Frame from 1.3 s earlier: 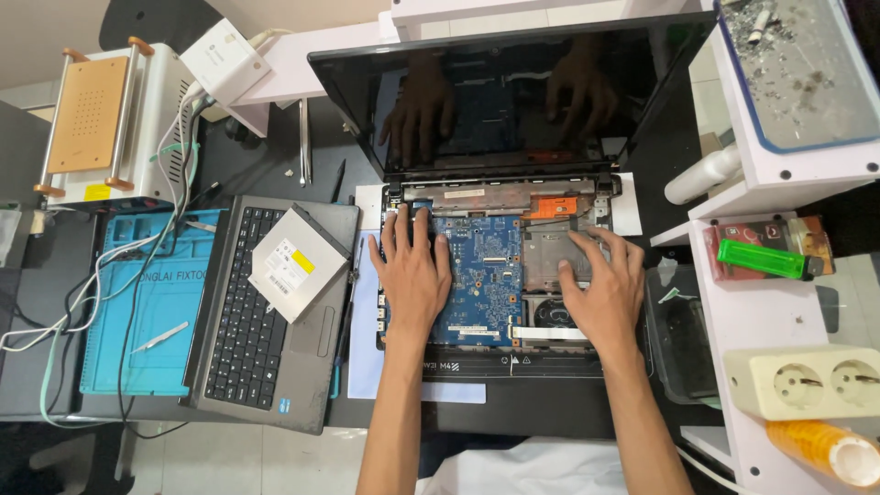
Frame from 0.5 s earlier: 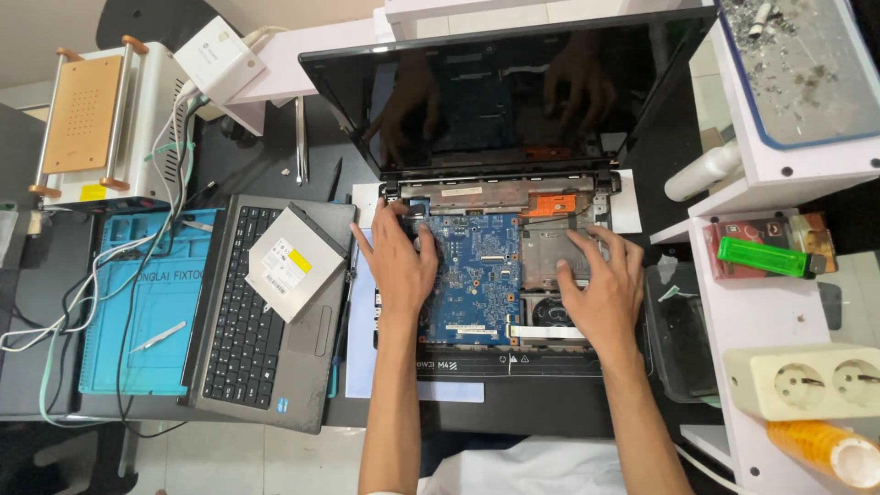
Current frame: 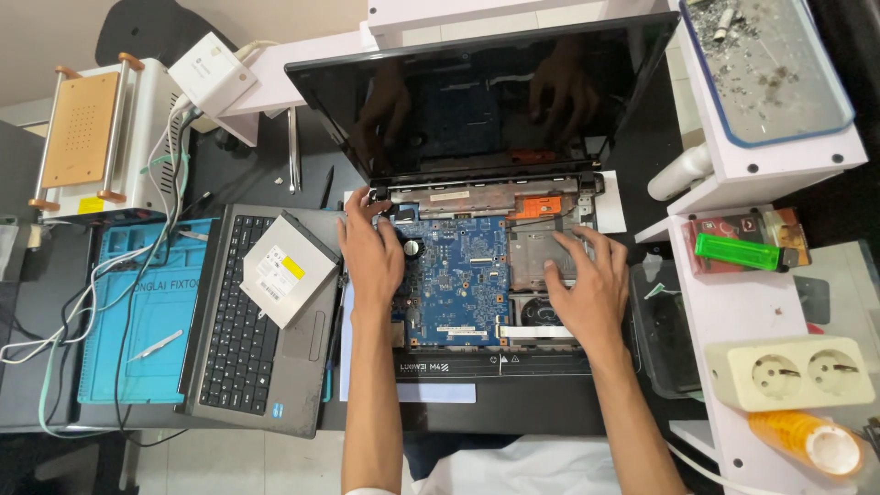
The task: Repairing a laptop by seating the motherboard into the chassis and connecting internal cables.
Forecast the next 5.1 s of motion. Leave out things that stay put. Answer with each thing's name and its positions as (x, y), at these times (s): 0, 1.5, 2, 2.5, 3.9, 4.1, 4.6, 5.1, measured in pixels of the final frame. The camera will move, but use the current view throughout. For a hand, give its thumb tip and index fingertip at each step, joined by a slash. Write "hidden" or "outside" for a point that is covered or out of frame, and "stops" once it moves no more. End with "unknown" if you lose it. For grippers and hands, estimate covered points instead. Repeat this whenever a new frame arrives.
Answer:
left hand: (382, 222)/(366, 188) (392, 230)/(386, 208) (397, 225)/(386, 206) (395, 217)/(389, 207) (409, 219)/(387, 205) (410, 214)/(386, 203) (383, 228)/(383, 202) (375, 229)/(385, 204)

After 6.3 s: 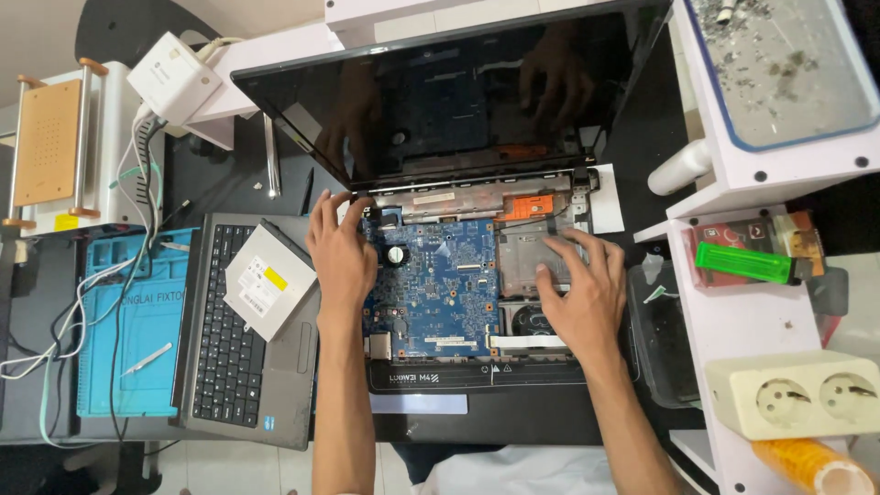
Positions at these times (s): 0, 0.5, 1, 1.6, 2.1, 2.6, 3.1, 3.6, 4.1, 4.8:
left hand: (354, 241)/(365, 200) (361, 260)/(366, 213) (360, 254)/(364, 215) (364, 228)/(369, 215) (364, 215)/(368, 217) (364, 213)/(368, 201) (362, 197)/(374, 209) (348, 230)/(366, 216) (356, 228)/(369, 213) (388, 188)/(382, 203)

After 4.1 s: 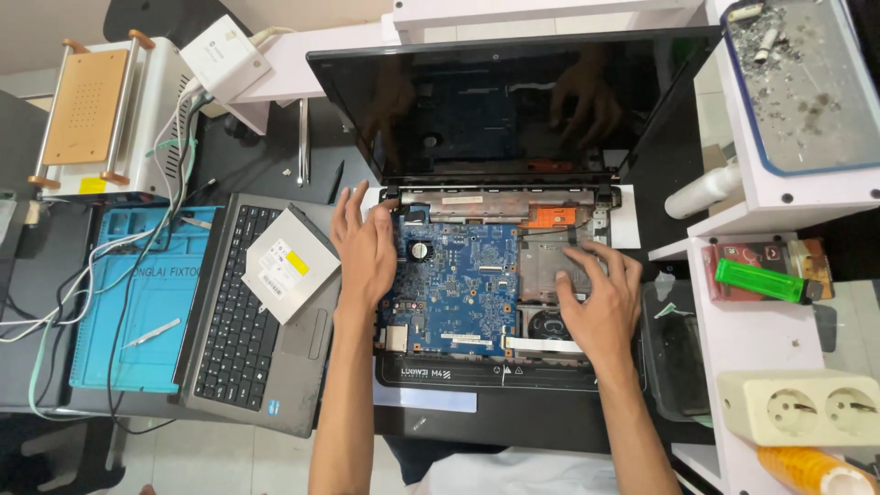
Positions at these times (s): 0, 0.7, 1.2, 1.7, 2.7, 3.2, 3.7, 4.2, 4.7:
left hand: (385, 214)/(395, 204) (420, 180)/(408, 196) (420, 193)/(403, 197) (406, 280)/(395, 253) (415, 227)/(401, 210) (420, 228)/(408, 204) (417, 220)/(402, 197) (385, 238)/(387, 216) (426, 287)/(414, 252)

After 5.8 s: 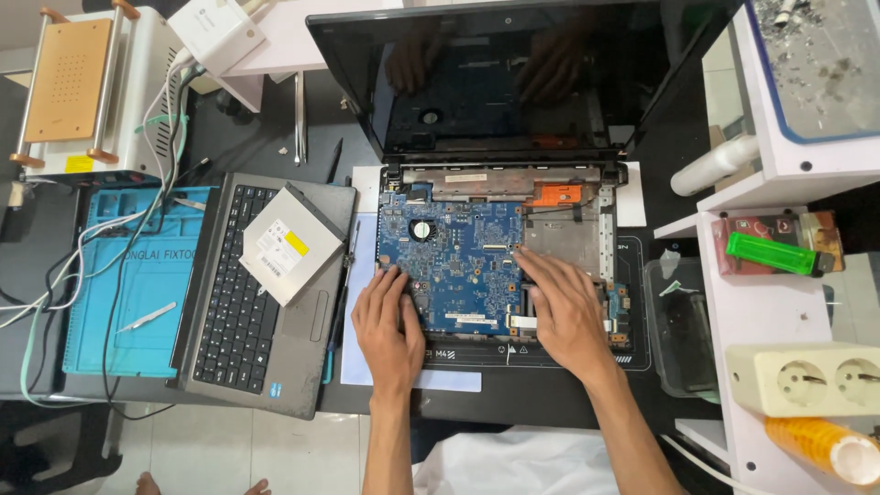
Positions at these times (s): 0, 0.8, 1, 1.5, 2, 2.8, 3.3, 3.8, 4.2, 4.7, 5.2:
thin black-handled screwdriver: (341, 294) (341, 294) (341, 294) (341, 294) (346, 289) (349, 305) (420, 267) (429, 269) (435, 271) stops
left hand: (406, 297)/(404, 273) (365, 303)/(364, 284) (365, 303)/(367, 284) (403, 294)/(396, 273) (349, 305)/(337, 292) (351, 311)/(341, 307) (416, 271)/(416, 261) (422, 269)/(421, 263) (426, 271)/(422, 265) stops
right hand: (533, 288)/(520, 254) (519, 296)/(530, 250) (512, 293)/(525, 246) (507, 294)/(515, 251) (490, 266)/(491, 238) (483, 267)/(479, 251) (482, 263)/(487, 231) (475, 271)/(476, 252) (474, 271)/(478, 256) (476, 268)/(479, 260) (478, 271)/(481, 263)

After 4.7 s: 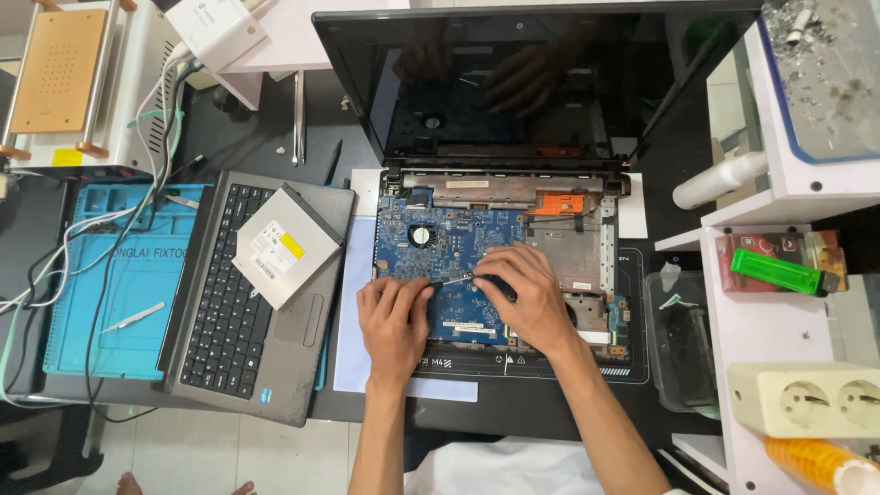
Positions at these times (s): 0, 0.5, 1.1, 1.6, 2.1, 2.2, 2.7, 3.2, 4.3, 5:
right hand: (476, 283)/(479, 274) (478, 285)/(482, 277) (476, 284)/(480, 270) (481, 280)/(479, 272) (482, 277)/(482, 273) (480, 277)/(482, 272) (475, 286)/(475, 272) (476, 288)/(477, 278) (513, 253)/(511, 246) (512, 255)/(508, 249)

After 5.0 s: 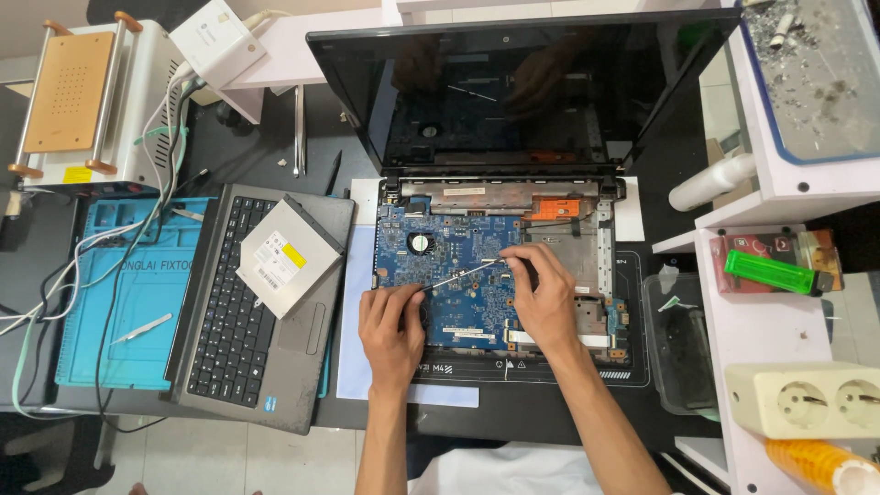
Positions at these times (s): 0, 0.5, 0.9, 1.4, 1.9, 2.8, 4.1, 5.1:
thin black-handled screwdriver: (432, 286) (431, 286) (428, 286) (428, 286) (427, 287) (417, 288) (421, 293) (341, 202)
left hand: (418, 292)/(416, 288) (417, 293)/(416, 287) (417, 294)/(416, 284) (417, 294)/(416, 284) (416, 296)/(415, 284) (404, 295)/(404, 288) (404, 301)/(401, 293) (315, 211)/(331, 202)
right hand: (510, 258)/(507, 253) (509, 260)/(506, 254) (509, 262)/(502, 256) (511, 263)/(503, 258) (509, 264)/(503, 259) (498, 272)/(496, 264) (499, 270)/(502, 267) (392, 281)/(393, 239)

